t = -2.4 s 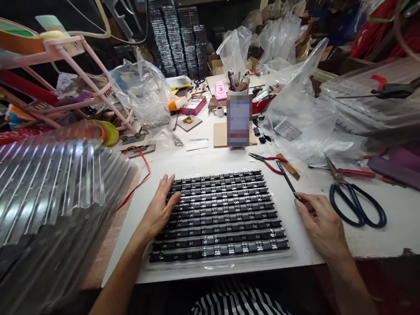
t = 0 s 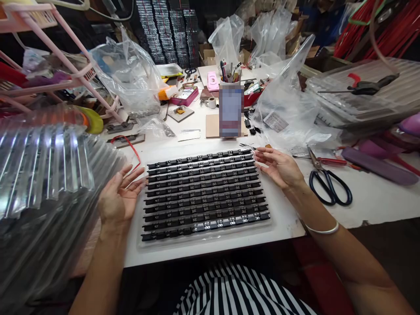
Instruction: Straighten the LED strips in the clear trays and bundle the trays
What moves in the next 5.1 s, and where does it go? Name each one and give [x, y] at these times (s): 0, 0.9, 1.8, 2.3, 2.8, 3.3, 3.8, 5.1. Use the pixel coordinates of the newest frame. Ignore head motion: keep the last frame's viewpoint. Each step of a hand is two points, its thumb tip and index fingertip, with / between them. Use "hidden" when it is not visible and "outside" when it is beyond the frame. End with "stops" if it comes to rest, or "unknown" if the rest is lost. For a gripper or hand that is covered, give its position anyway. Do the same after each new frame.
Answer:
left hand: [122, 172]/[132, 167] [117, 174]/[121, 167] [120, 174]/[123, 163] [146, 200]/[144, 182] [169, 246]/[146, 217] [169, 242]/[151, 215] [170, 242]/[152, 215] [171, 240]/[157, 217]
right hand: [262, 153]/[261, 150] [265, 153]/[262, 150] [256, 158]/[255, 155] [260, 185]/[257, 178] [270, 202]/[265, 194] [272, 204]/[264, 199] [268, 209]/[263, 199] [232, 220]/[237, 204]

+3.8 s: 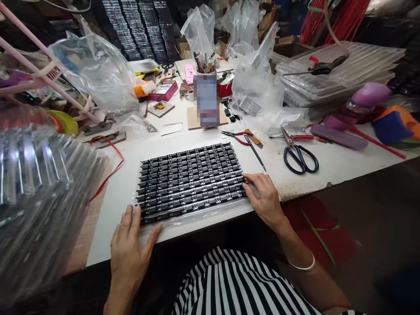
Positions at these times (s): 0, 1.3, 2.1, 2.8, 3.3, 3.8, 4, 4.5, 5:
flat blade with orange-brown handle: [254, 138] [254, 138] [254, 138] [254, 138] [253, 137] [264, 139] [228, 136] [200, 155] [199, 155]
left hand: [160, 227]/[138, 205] [161, 226]/[144, 206] [192, 232]/[191, 217] [204, 195]/[196, 177] stops
right hand: [246, 184]/[241, 176] [215, 197]/[217, 182] [236, 185]/[236, 175] [255, 176]/[250, 170] [252, 137]/[256, 141] [261, 142]/[265, 141] [224, 147]/[227, 140] [196, 161]/[195, 137] [193, 161]/[193, 138]

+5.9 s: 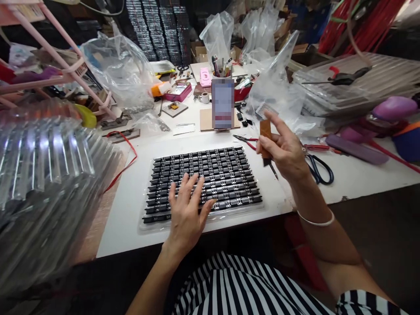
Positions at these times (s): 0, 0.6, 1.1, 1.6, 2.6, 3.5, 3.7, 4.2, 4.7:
clear tray filled with black LED strips: [201, 184] [201, 184] [201, 184] [201, 184] [203, 194] [205, 192] [205, 191] [239, 227] [258, 227]
clear ribbed plastic tray: [36, 156] [36, 156] [36, 156] [67, 101] [202, 186] [211, 186] [209, 184] [215, 206] [240, 216]
flat blade with orange-brown handle: [266, 142] [291, 165] stops
left hand: [209, 198]/[202, 179] [127, 228]/[129, 209] [104, 223]/[110, 205] [30, 222]/[28, 205] [144, 201]/[140, 187] [158, 196]/[151, 183] [156, 194]/[151, 183] [190, 187]/[190, 176] unknown
right hand: [256, 142]/[259, 118] [259, 182]/[256, 171] [258, 189]/[257, 181] [276, 184]/[268, 174] [247, 158]/[245, 152] [246, 171]/[242, 160] [245, 170]/[241, 159] [308, 253]/[313, 228] [334, 239]/[318, 235]

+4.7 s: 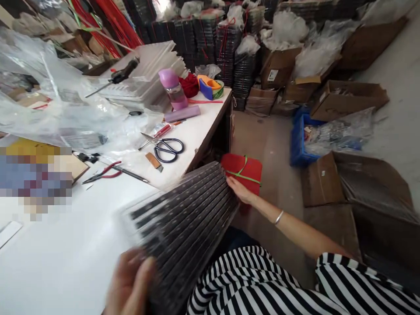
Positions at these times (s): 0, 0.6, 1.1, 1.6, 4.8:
clear tray filled with black LED strips: [184, 229] [240, 179] [241, 180] [241, 181] hidden
clear ribbed plastic tray: [184, 227] [240, 178] [241, 179] [241, 180] hidden
right hand: [226, 178]/[223, 183] [244, 154]/[245, 154] [244, 149]/[245, 150] [243, 148]/[245, 149] outside

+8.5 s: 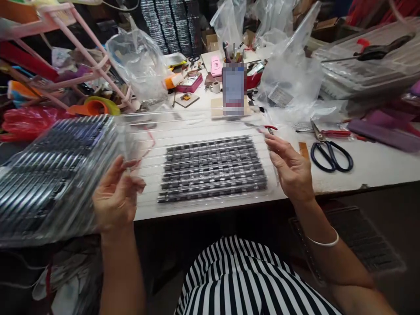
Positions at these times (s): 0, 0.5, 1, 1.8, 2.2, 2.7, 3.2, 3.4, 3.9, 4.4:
clear ribbed plastic tray: [200, 162] [217, 172] [216, 170] [201, 154] [218, 179] [215, 173] [216, 174] [215, 176] [214, 173] [210, 172]
set of black LED strips with white markings: [212, 170] [214, 174] [214, 173] [200, 157] [218, 176] [214, 170] [214, 171] [212, 173] [212, 171] [209, 170]
clear ribbed plastic tray: [212, 172] [214, 177] [214, 176] [200, 160] [218, 175] [214, 168] [212, 169] [209, 171] stops
left hand: [134, 173]/[125, 156] [162, 175]/[159, 164] [163, 180]/[167, 168] [119, 175]/[132, 174] [162, 163]/[163, 178] [163, 173]/[158, 165] [157, 182]/[161, 174] [155, 184]/[160, 175] stops
right hand: [273, 155]/[267, 140] [260, 165]/[255, 154] [259, 164]/[252, 154] [283, 149]/[274, 144] [254, 149]/[255, 153] [259, 157]/[263, 148] [256, 155]/[259, 148] [254, 158]/[258, 147] [215, 196]/[208, 171] [189, 203]/[184, 176]

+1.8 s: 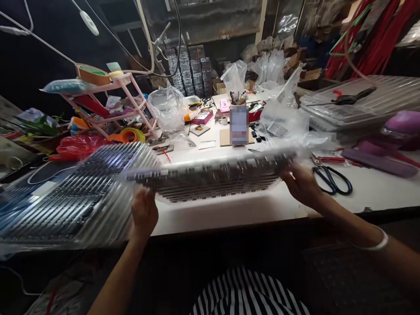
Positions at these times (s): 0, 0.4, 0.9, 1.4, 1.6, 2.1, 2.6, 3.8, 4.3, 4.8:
clear ribbed plastic tray: [213, 175] [226, 199] [223, 194] [224, 194] [223, 196] [223, 193] [220, 191] [220, 195] [224, 195] [224, 195]
set of black LED strips with white markings: [213, 177] [226, 196] [223, 190] [223, 191] [221, 193] [221, 191] [219, 190] [220, 193] [224, 194] [224, 194]
clear ribbed plastic tray: [213, 179] [226, 195] [223, 188] [221, 188] [219, 191] [220, 189] [218, 188] [223, 189] [232, 159] [281, 123]
left hand: [149, 189]/[156, 190] [178, 182]/[176, 196] [178, 191]/[173, 184] [173, 198]/[176, 192] [171, 201]/[175, 193] [172, 201]/[178, 193] [172, 203]/[176, 192] [171, 207]/[174, 197] [157, 208]/[160, 197] [191, 211]/[181, 191]
right hand: [280, 172]/[274, 168] [257, 172]/[260, 176] [263, 179]/[266, 172] [260, 177]/[263, 171] [258, 180]/[261, 170] [224, 215]/[218, 191] [199, 220]/[196, 194] [261, 175]/[261, 169] [281, 165]/[270, 159] [306, 174]/[300, 167]

